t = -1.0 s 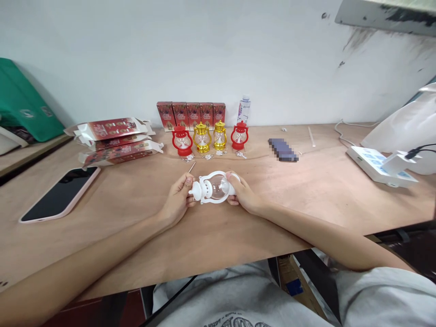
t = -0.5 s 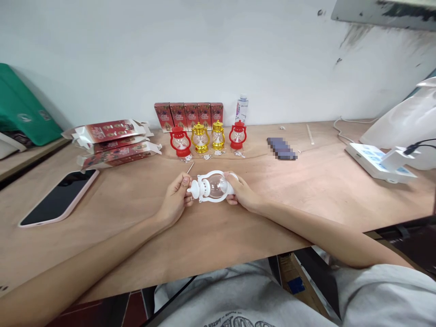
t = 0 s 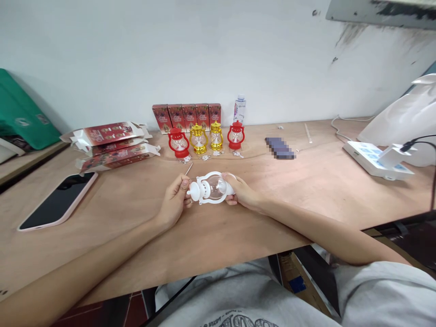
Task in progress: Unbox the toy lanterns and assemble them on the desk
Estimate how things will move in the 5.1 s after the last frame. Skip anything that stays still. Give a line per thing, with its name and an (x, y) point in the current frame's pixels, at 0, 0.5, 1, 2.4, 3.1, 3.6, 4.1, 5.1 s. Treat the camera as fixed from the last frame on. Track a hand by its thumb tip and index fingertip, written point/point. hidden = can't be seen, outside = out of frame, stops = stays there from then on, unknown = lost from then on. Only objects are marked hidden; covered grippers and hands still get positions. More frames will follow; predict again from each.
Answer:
white toy lantern: (211, 188) (208, 190) (211, 189) (215, 187) (255, 149) (283, 136) (254, 143) (206, 196)
thin white lantern handle: hidden hidden hidden (190, 204) (212, 176) hidden hidden hidden
left hand: (192, 179)/(188, 190) (192, 180)/(189, 190) (192, 178)/(189, 190) (193, 189)/(192, 201) (207, 175)/(205, 189) (260, 146)/(259, 149) (241, 162)/(238, 151) (211, 199)/(210, 184)
right hand: (219, 175)/(221, 183) (216, 175)/(218, 187) (220, 174)/(222, 181) (223, 172)/(223, 179) (269, 146)/(265, 153) (289, 139)/(288, 141) (274, 135)/(266, 146) (213, 205)/(212, 202)

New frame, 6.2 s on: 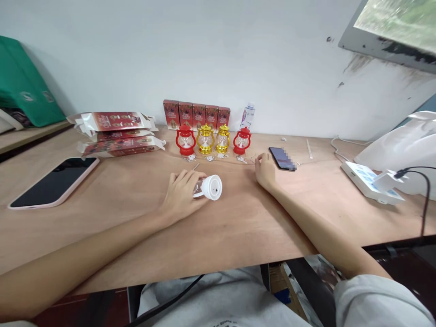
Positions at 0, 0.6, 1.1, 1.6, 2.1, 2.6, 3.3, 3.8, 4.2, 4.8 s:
white toy lantern: (209, 188) (208, 187) (185, 165) (195, 175) (203, 187) (203, 181) (203, 181) (203, 180) (204, 182) (204, 183)
small purple-handled screwdriver: (196, 166) (196, 166) (200, 168) (204, 169) (209, 170) (240, 167) (234, 182) (232, 191) (235, 193) (236, 195)
left hand: (208, 193)/(206, 181) (208, 193)/(206, 180) (198, 171)/(192, 164) (202, 181)/(195, 170) (208, 193)/(202, 174) (202, 185)/(203, 174) (203, 184)/(204, 175) (206, 185)/(204, 177) stops
right hand: (257, 160)/(255, 160) (254, 155)/(252, 156) (252, 153)/(251, 148) (193, 179)/(188, 178) (217, 173)/(211, 169) (232, 170)/(235, 169) (221, 179)/(223, 177) (215, 179)/(213, 177) (217, 181)/(217, 179) (216, 183)/(212, 182)

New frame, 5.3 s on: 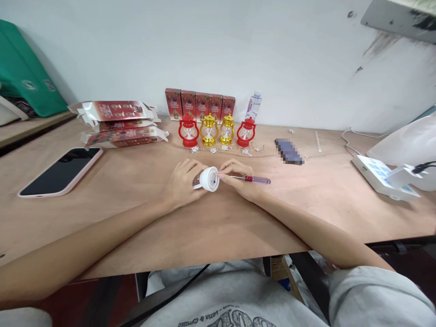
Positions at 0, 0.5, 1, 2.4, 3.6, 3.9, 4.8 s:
small purple-handled screwdriver: (249, 179) (250, 176) (250, 174) (251, 173) (245, 176) (234, 176) (250, 168)
small white battery cover: hidden hidden hidden hidden (228, 166) (228, 166) (257, 147)
right hand: (218, 176)/(218, 179) (219, 178)/(219, 181) (215, 179)/(218, 180) (218, 177)/(220, 178) (240, 161)/(238, 163) (235, 162)/(229, 160) (261, 143)/(259, 143)

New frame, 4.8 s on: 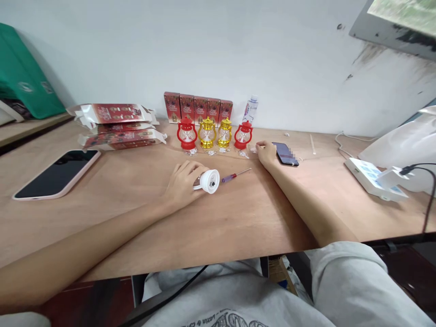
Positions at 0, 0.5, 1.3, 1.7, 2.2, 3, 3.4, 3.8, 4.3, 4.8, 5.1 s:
white toy lantern: (208, 182) (206, 180) (207, 180) (206, 178) (205, 178) (206, 178) (206, 179) (205, 177) (198, 171) stops
left hand: (209, 183)/(208, 174) (209, 182)/(208, 173) (210, 182)/(207, 173) (209, 181)/(207, 173) (206, 181)/(206, 172) (206, 181)/(206, 172) (206, 181)/(206, 172) (206, 180)/(205, 172) (199, 170)/(207, 171) (197, 172)/(199, 163) (199, 174)/(200, 165)
right hand: (258, 146)/(256, 146) (215, 178)/(212, 179) (214, 181)/(215, 186) (212, 181)/(213, 184) (219, 197)/(218, 189) (218, 205)/(227, 206) (219, 206)/(228, 207) (221, 205)/(230, 207) (222, 205)/(231, 208) (222, 206)/(230, 207) (222, 208)/(233, 212)

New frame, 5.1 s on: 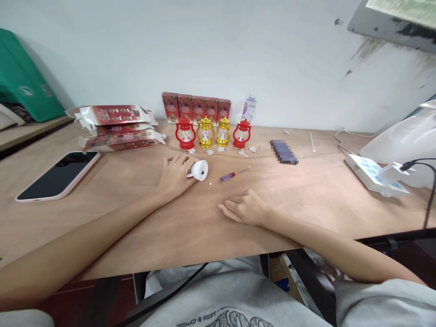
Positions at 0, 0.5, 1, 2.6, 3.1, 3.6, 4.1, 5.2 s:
white toy lantern: (197, 170) (197, 170) (196, 170) (195, 171) (196, 171) (196, 171) (194, 169) (262, 131)
left hand: (198, 173)/(199, 165) (197, 173)/(199, 164) (196, 172)/(199, 164) (197, 174)/(198, 165) (196, 173)/(199, 165) (197, 173)/(199, 165) (198, 172)/(209, 169) (206, 187)/(212, 187)
right hand: (220, 207)/(232, 210) (211, 190)/(221, 186) (213, 186)/(217, 183) unknown

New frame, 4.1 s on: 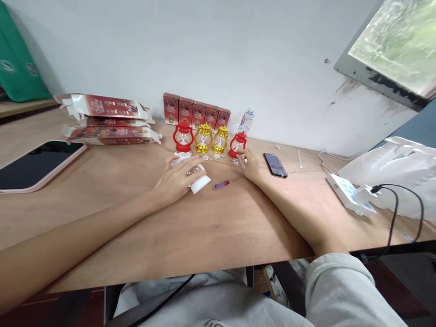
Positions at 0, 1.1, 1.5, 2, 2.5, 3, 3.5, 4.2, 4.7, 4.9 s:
white toy lantern: (193, 174) (260, 145) (249, 149) stops
red lantern box: (223, 118) (223, 118) (223, 118) (223, 118) (221, 119) (220, 120) (227, 125) (209, 178) (203, 171) (202, 170)
left hand: (194, 177)/(205, 175) (200, 193)/(206, 193) (199, 193)/(206, 193) (199, 193)/(205, 194) (200, 194)/(205, 195) (200, 194)/(205, 195) (197, 168)/(195, 156) (201, 174)/(194, 163) (189, 160)/(190, 162) (187, 158)/(188, 160)
right hand: (236, 156)/(236, 154) (261, 140)/(262, 133) (251, 141)/(251, 134) (242, 125)/(239, 120) (221, 120)/(222, 105) (219, 124)/(226, 110) (245, 131)/(253, 115) (223, 186)/(226, 173) (241, 183)/(231, 176) (238, 185)/(223, 173)

